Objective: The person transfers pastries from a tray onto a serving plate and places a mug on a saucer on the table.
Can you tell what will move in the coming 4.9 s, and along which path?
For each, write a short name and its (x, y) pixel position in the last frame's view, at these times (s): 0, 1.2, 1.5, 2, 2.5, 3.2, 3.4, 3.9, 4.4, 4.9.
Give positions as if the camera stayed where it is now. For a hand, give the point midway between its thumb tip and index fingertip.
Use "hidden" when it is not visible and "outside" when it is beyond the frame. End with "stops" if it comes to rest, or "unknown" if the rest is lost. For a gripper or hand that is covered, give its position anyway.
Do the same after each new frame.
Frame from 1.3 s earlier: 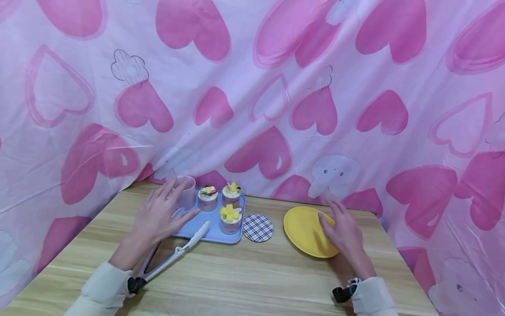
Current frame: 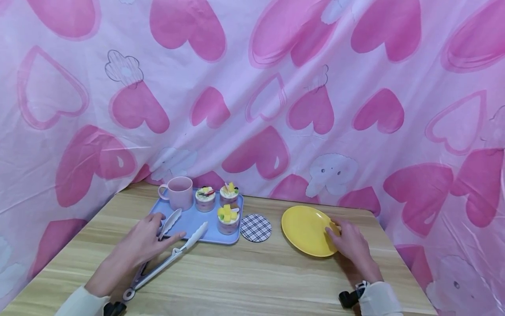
white-tipped serving tongs: (175, 253) (175, 252) (176, 252) (176, 251) (182, 247) (193, 242) (195, 242) (198, 242) (204, 238) (203, 236)
left hand: (172, 229) (166, 254) (167, 250) (167, 251) (176, 245) (186, 238) (188, 238) (193, 238) (199, 234) (198, 234)

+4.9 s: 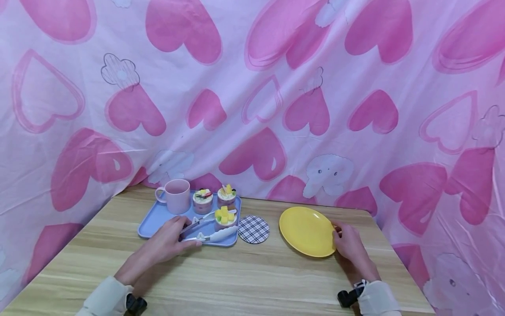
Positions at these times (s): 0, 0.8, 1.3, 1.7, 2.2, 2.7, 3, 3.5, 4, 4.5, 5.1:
white-tipped serving tongs: (200, 238) (201, 235) (201, 233) (202, 232) (206, 231) (209, 230) (211, 229) (217, 226) (222, 224) (228, 223) (237, 222)
round pastry with yellow mango cubes: (226, 219) (225, 218) (225, 216) (225, 215) (229, 214) (231, 213) (232, 212) (238, 210) (242, 208) (247, 207) (255, 207)
left hand: (196, 236) (196, 234) (196, 231) (197, 231) (200, 230) (204, 228) (205, 227) (212, 225) (217, 224) (223, 222) (231, 222)

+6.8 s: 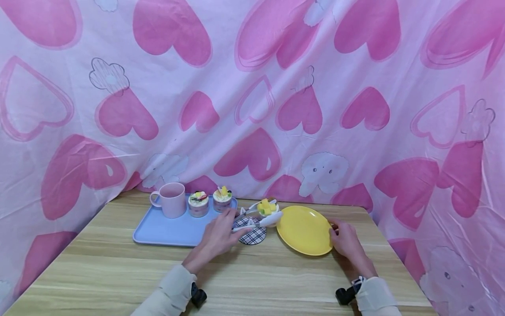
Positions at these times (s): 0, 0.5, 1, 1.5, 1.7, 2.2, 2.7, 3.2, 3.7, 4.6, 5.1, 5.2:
white-tipped serving tongs: (251, 224) (258, 223) (266, 221) (270, 221) (273, 221) (277, 222) (281, 226) (270, 228) (265, 226) (269, 227) (263, 229) (260, 228)
round pastry with yellow mango cubes: (267, 210) (274, 209) (281, 208) (284, 208) (286, 209) (291, 211) (297, 213) (297, 214) (301, 215) stops
left hand: (246, 223) (254, 222) (260, 222) (266, 222) (268, 222) (274, 221) (276, 223) (266, 226) (262, 227) (262, 224) (256, 224) (254, 225)

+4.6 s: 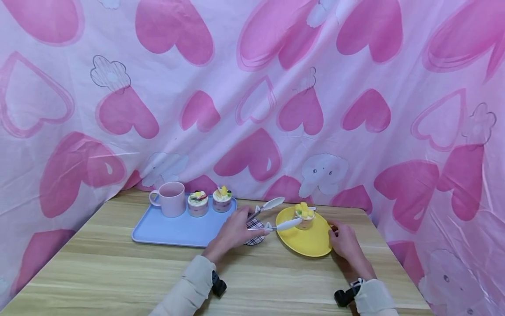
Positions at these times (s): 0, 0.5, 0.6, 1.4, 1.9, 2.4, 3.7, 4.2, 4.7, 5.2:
white-tipped serving tongs: (268, 227) (263, 229) (260, 229) (246, 221) (235, 219) (229, 219) (211, 217) (199, 216) (195, 217) (195, 218)
left hand: (262, 224) (255, 225) (254, 225) (240, 221) (226, 216) (221, 218) (201, 217) (189, 216) (184, 219) (184, 220)

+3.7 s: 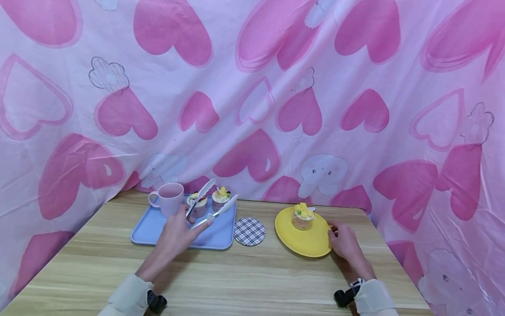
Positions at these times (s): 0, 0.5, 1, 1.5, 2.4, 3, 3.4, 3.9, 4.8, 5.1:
white-tipped serving tongs: (210, 218) (199, 217) (194, 218) (195, 219) (189, 223) stops
left hand: (201, 218) (188, 217) (184, 220) (184, 221) (179, 225) stops

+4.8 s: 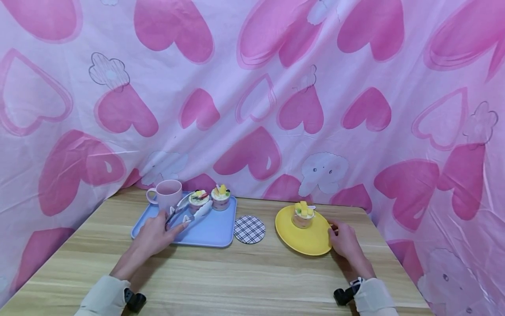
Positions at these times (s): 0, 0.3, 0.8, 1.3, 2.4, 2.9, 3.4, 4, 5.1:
white-tipped serving tongs: (186, 219) (187, 220) (186, 219) (187, 215) (188, 211) (190, 210) (193, 209) (204, 209) (225, 215)
round cream pastry with red and yellow fruit: (199, 201) (199, 201) (200, 199) (199, 196) (201, 190) (203, 188) (206, 188) (218, 188) (239, 195)
left hand: (177, 224) (176, 224) (177, 224) (177, 221) (179, 216) (181, 213) (185, 212) (196, 214) (218, 221)

